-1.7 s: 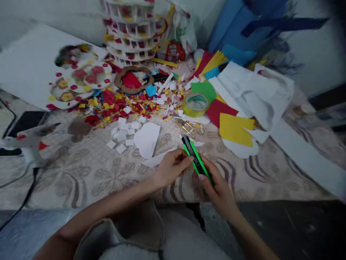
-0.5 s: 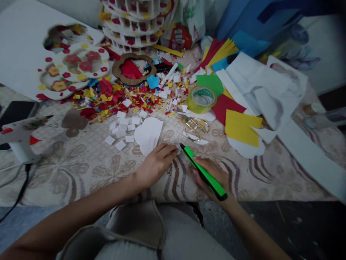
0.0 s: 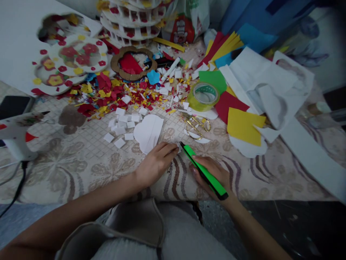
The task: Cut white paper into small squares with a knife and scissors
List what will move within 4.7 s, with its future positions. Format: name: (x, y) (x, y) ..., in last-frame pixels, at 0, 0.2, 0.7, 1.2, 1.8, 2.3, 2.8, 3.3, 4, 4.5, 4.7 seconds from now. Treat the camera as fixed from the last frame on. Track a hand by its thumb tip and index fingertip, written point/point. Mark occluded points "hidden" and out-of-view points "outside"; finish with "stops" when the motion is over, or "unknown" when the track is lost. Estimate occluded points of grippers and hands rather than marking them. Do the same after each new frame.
green and black utility knife: (204, 170) (204, 170) (205, 176) (211, 182) (210, 177) (211, 177) (213, 178) (210, 178) stops
left hand: (175, 159)/(181, 152) (175, 158)/(181, 152) (175, 158)/(182, 152) (174, 157)/(182, 152) (178, 152)/(182, 148) (179, 152)/(183, 147) (179, 152)/(182, 147) (179, 152)/(182, 147) (174, 160)/(180, 155) (173, 147)/(178, 148) (173, 149)/(178, 149)
right hand: (195, 167)/(191, 159) (197, 169)/(190, 160) (196, 174)/(192, 162) (201, 178)/(200, 168) (199, 176)/(199, 165) (200, 175)/(200, 164) (203, 176)/(202, 165) (200, 176)/(198, 166) stops

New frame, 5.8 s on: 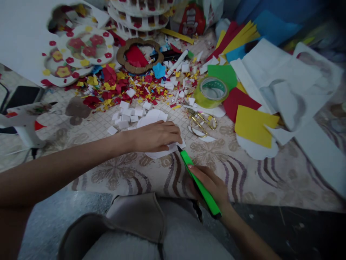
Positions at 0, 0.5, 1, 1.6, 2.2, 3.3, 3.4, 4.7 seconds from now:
green and black utility knife: (199, 181) (194, 178) (193, 176) (193, 178) (197, 186) (218, 186) (219, 187) (199, 176)
white paper strip: (165, 152) (163, 153) (163, 152) (162, 153) (164, 152) (176, 145) (180, 145) (173, 148)
left hand: (171, 147)/(181, 146) (170, 147)/(180, 147) (170, 148)/(179, 147) (170, 147)/(180, 146) (170, 148)/(179, 146) (179, 145)/(178, 140) (179, 149)/(180, 143) (170, 155)/(171, 150)
right hand: (192, 179)/(188, 166) (190, 177)/(184, 164) (187, 175)/(183, 161) (188, 178)/(184, 163) (193, 186)/(186, 170) (207, 185)/(210, 174) (206, 184)/(209, 173) (191, 176)/(190, 162)

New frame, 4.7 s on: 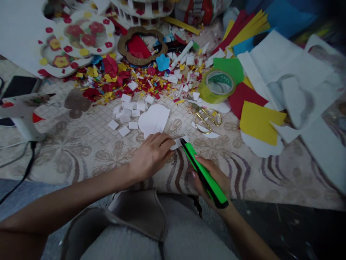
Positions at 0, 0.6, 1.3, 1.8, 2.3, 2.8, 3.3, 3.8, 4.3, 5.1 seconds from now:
green and black utility knife: (203, 172) (200, 172) (197, 176) (204, 184) (230, 170) (229, 167) (227, 168) (207, 176) (202, 174) (206, 187)
right hand: (195, 172)/(194, 158) (191, 172)/(190, 158) (191, 175)/(187, 160) (196, 182)/(194, 170) (220, 167)/(221, 152) (236, 167)/(222, 154) (225, 168)/(219, 156) (197, 176)/(195, 163) (192, 176)/(191, 160) (197, 184)/(193, 170)

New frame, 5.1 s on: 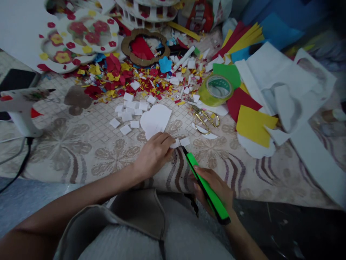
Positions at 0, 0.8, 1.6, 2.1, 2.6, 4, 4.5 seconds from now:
green and black utility knife: (206, 185) (213, 181) (214, 181) (214, 181) (214, 181) (199, 186) (190, 182)
white paper strip: (175, 144) (175, 144) (177, 143) (177, 143) (178, 143) (164, 149) (163, 148)
left hand: (173, 147)/(176, 145) (173, 151)/(174, 144) (175, 148)/(178, 144) (175, 147)/(178, 144) (175, 147)/(178, 144) (175, 138)/(177, 142) (174, 138)/(177, 142)
right hand: (197, 182)/(194, 169) (203, 181)/(204, 169) (205, 180)/(205, 167) (206, 179)/(206, 167) (204, 180)/(204, 166) (190, 186)/(187, 172) (182, 181)/(179, 166)

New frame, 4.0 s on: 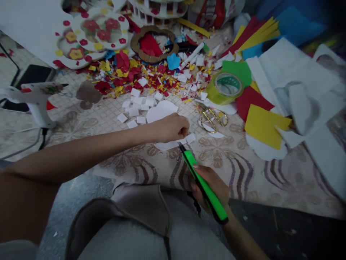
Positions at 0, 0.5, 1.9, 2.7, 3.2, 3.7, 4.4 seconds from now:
green and black utility knife: (203, 183) (195, 179) (191, 178) (199, 184) (202, 183) (201, 182) (194, 176)
right hand: (194, 183)/(192, 169) (186, 177)/(184, 162) (183, 178)/(180, 163) (191, 183)/(189, 169) (193, 182)/(191, 169) (192, 182)/(190, 168) (186, 177)/(183, 162)

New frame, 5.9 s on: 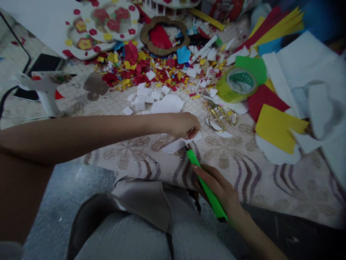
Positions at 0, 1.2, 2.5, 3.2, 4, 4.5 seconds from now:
green and black utility knife: (207, 183) (225, 191) (221, 185) (219, 182) (212, 176) (211, 177)
right hand: (198, 184)/(194, 169) (215, 191)/(210, 177) (208, 185)/(205, 169) (208, 182)/(203, 166) (202, 177)/(197, 162) (201, 177)/(198, 162)

